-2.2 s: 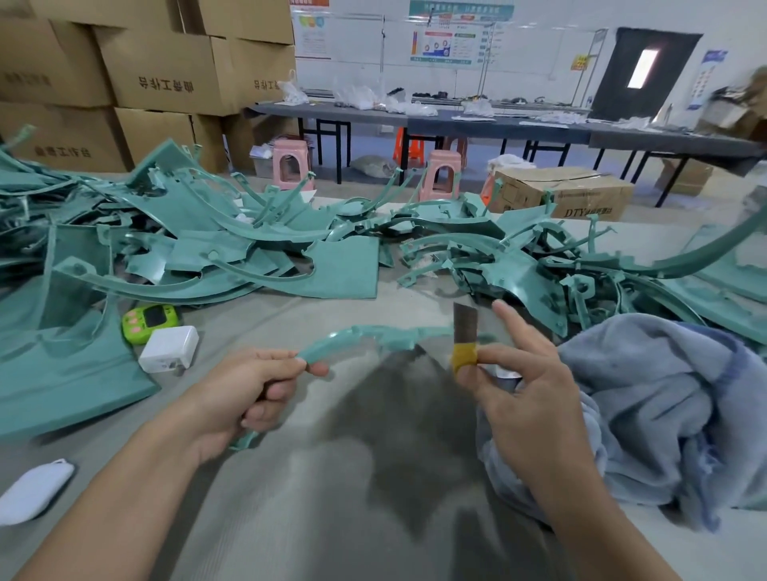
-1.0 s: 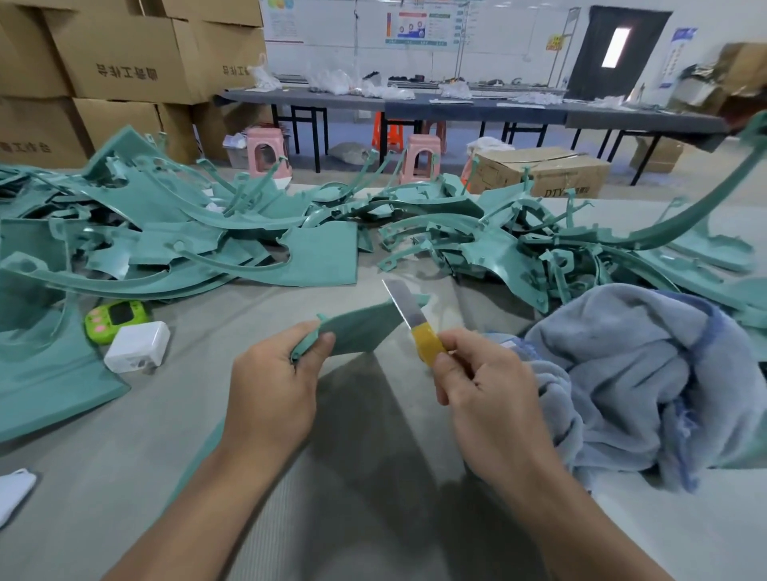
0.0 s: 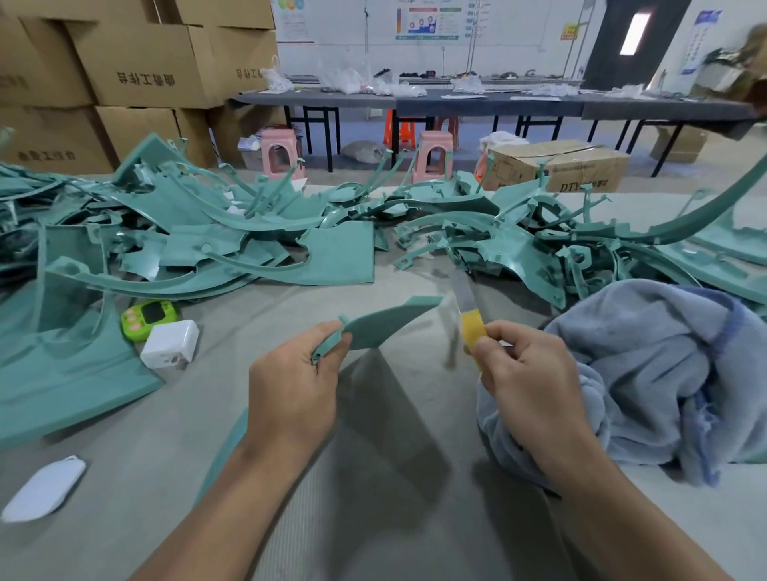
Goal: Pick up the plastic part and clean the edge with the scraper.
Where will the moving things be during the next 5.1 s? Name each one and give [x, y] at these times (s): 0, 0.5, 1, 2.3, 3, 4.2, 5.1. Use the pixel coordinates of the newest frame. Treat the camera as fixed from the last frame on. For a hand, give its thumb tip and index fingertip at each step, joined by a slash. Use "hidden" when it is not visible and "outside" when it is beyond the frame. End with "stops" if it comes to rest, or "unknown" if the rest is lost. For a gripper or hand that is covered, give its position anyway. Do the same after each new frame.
teal plastic part with curved arm: [372, 328] [382, 338] [388, 374] [385, 331] [401, 341] [429, 361] [381, 344]
scraper with yellow handle: [470, 313] [467, 305] [435, 344] [429, 325] [456, 312] [454, 332] [428, 334]
left hand: [337, 333]/[334, 315] [352, 335]/[362, 345] [369, 351]/[335, 306] [365, 342]/[371, 363] [374, 351]/[376, 354] [444, 399]/[437, 314] [366, 358]/[384, 328]
right hand: [475, 338]/[471, 358] [470, 331]/[461, 356] [445, 359]/[432, 377] [434, 339]/[435, 376] [457, 326]/[451, 359] [448, 341]/[417, 346] [432, 349]/[444, 380]

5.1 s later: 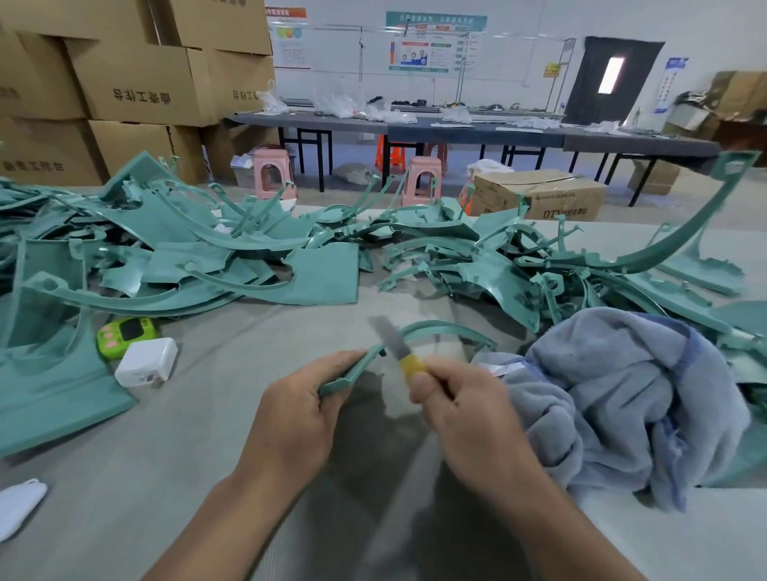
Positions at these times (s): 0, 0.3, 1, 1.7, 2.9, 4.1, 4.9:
teal plastic part with curved arm: [360, 365] [365, 365] [366, 365] [328, 407] [331, 414] [334, 414] [317, 386]
scraper with yellow handle: [405, 357] [452, 335] [500, 354] [422, 350] [478, 349] [432, 407] [398, 435]
left hand: [344, 380]/[363, 350] [345, 384]/[366, 351] [347, 383]/[369, 357] [311, 398]/[314, 389] [317, 403]/[320, 397] [318, 400]/[323, 389] [302, 382]/[309, 380]
right hand: [409, 372]/[419, 403] [452, 352]/[452, 379] [504, 354]/[497, 385] [433, 362]/[450, 387] [485, 350]/[485, 380] [438, 410]/[444, 425] [408, 432]/[391, 427]

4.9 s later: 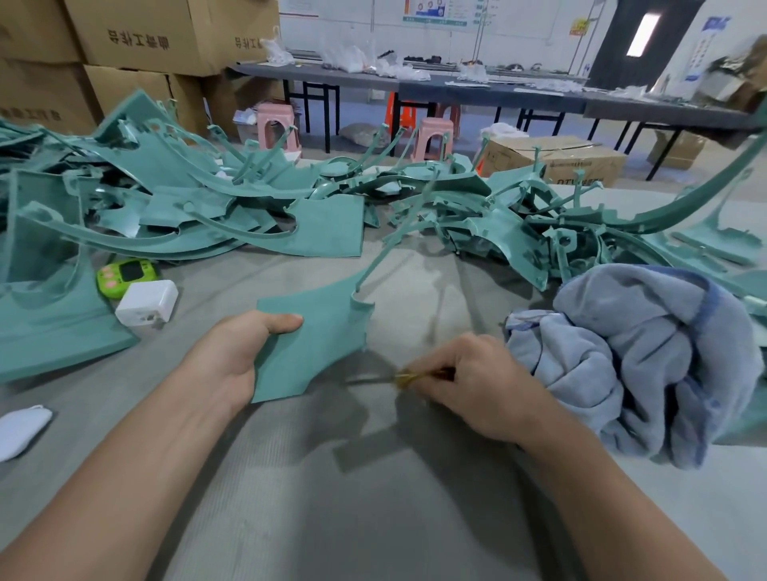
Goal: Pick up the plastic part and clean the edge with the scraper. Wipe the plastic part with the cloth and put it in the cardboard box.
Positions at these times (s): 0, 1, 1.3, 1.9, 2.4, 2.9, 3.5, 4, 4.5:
teal plastic part with curved arm: [318, 332] [328, 312] [320, 303] [318, 266] [350, 290] [363, 318] [348, 297] [335, 314] [351, 322]
scraper with yellow handle: [398, 380] [386, 322] [415, 303] [390, 372] stops
blue-grey cloth: [635, 359] [635, 359] [635, 359] [645, 358] [583, 334] [591, 339] [617, 354] [609, 354] [604, 355]
left hand: [303, 327]/[310, 325] [314, 311]/[318, 318] [300, 299]/[312, 300] [295, 286]/[301, 276] [354, 339]/[367, 329] [358, 349]/[337, 356] [307, 331]/[298, 333] [288, 339]/[323, 309] [297, 343]/[346, 315]
right hand: [408, 379]/[391, 372] [388, 341]/[403, 367] [414, 322]/[428, 354] [531, 343]/[534, 352] [388, 330]/[377, 299] [403, 326]/[402, 253] [516, 294]/[495, 304] [476, 317]/[492, 338] [437, 312]/[429, 325]

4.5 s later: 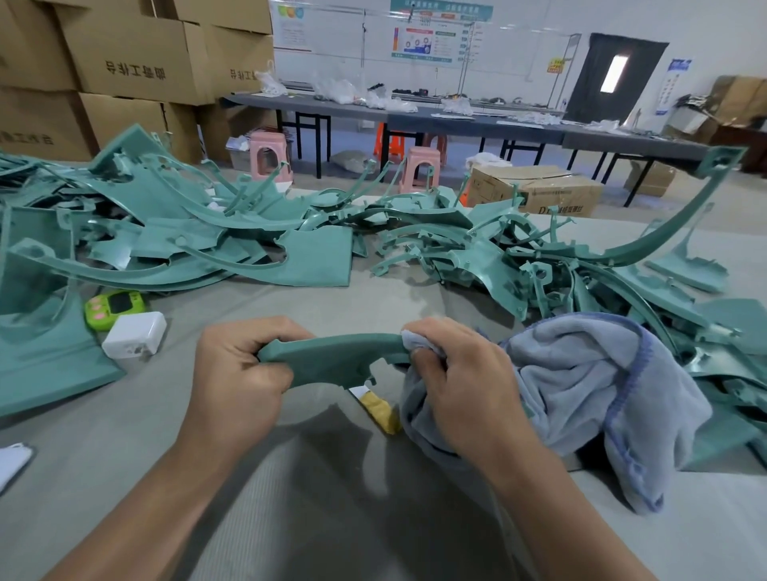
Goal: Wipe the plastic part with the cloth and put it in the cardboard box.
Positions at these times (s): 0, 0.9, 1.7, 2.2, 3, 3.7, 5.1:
teal plastic part with curved arm: [336, 358] [332, 360] [317, 344] [311, 344] [269, 338] [374, 368] [319, 378]
blue-grey cloth: [575, 389] [581, 398] [561, 369] [566, 352] [578, 385] [577, 385] [571, 394]
left hand: [283, 379]/[331, 352] [281, 378]/[316, 356] [269, 368]/[296, 330] [266, 328]/[270, 300] [215, 291]/[222, 299] [344, 406]/[378, 343] [299, 350]/[309, 341]
right hand: [420, 346]/[411, 359] [428, 345]/[436, 364] [541, 315]/[537, 321] [610, 296]/[615, 291] [511, 336]/[506, 311] [465, 341]/[460, 326] [355, 422]/[347, 407]

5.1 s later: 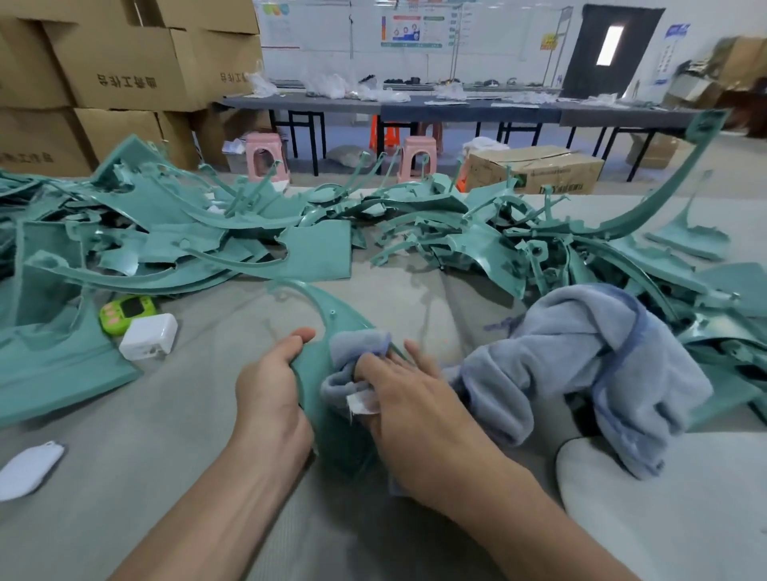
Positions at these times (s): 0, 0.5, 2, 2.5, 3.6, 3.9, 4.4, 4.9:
teal plastic part with curved arm: [326, 365] [322, 343] [386, 341] [393, 343] [384, 331] [372, 332] [401, 290] [383, 298]
blue-grey cloth: [563, 359] [550, 367] [562, 367] [556, 355] [556, 366] [550, 367] [553, 365] [536, 364]
left hand: [306, 340]/[314, 331] [278, 332]/[286, 326] [369, 364]/[387, 348] [359, 371]/[342, 378] [365, 366]/[369, 356] [354, 364]/[363, 328] [383, 377]/[366, 272] [380, 353]/[372, 290]
right hand: [363, 404]/[355, 390] [334, 455]/[328, 444] [456, 311]/[467, 343] [471, 287]/[449, 319] [448, 310]/[434, 337] [430, 325]/[416, 345] [436, 333]/[439, 351] [436, 307]/[419, 327]

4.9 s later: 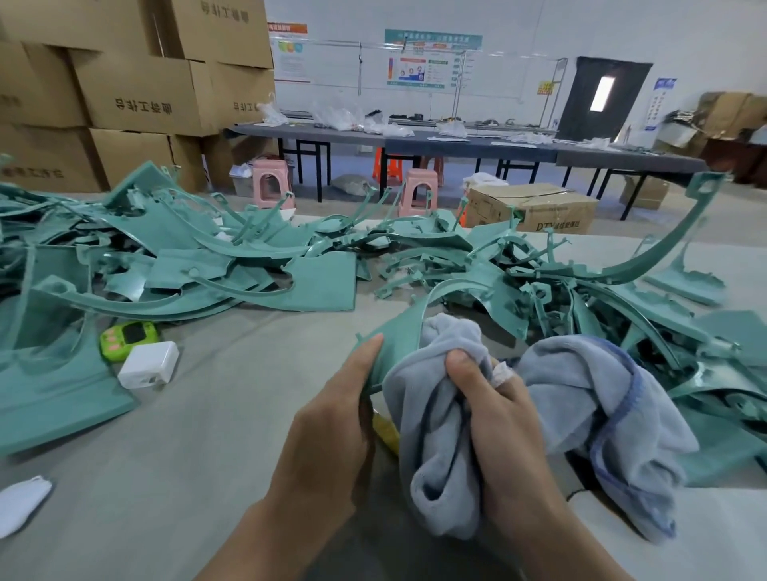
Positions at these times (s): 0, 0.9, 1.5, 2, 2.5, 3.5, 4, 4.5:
teal plastic part with curved arm: [393, 339] [367, 342] [343, 338] [340, 349] [413, 355] [547, 511] hidden hidden
blue-grey cloth: [545, 413] [572, 419] [579, 410] [574, 422] [593, 415] stops
left hand: [389, 396]/[381, 329] [363, 419]/[378, 341] [339, 388]/[337, 345] [300, 345]/[317, 348] [411, 450]/[431, 380] [495, 443]/[489, 374] unknown
right hand: [446, 350]/[429, 371] [430, 414]/[409, 355] [464, 372]/[510, 310] [449, 381]/[442, 384] [405, 379]/[393, 377] [564, 515]/[534, 484] unknown

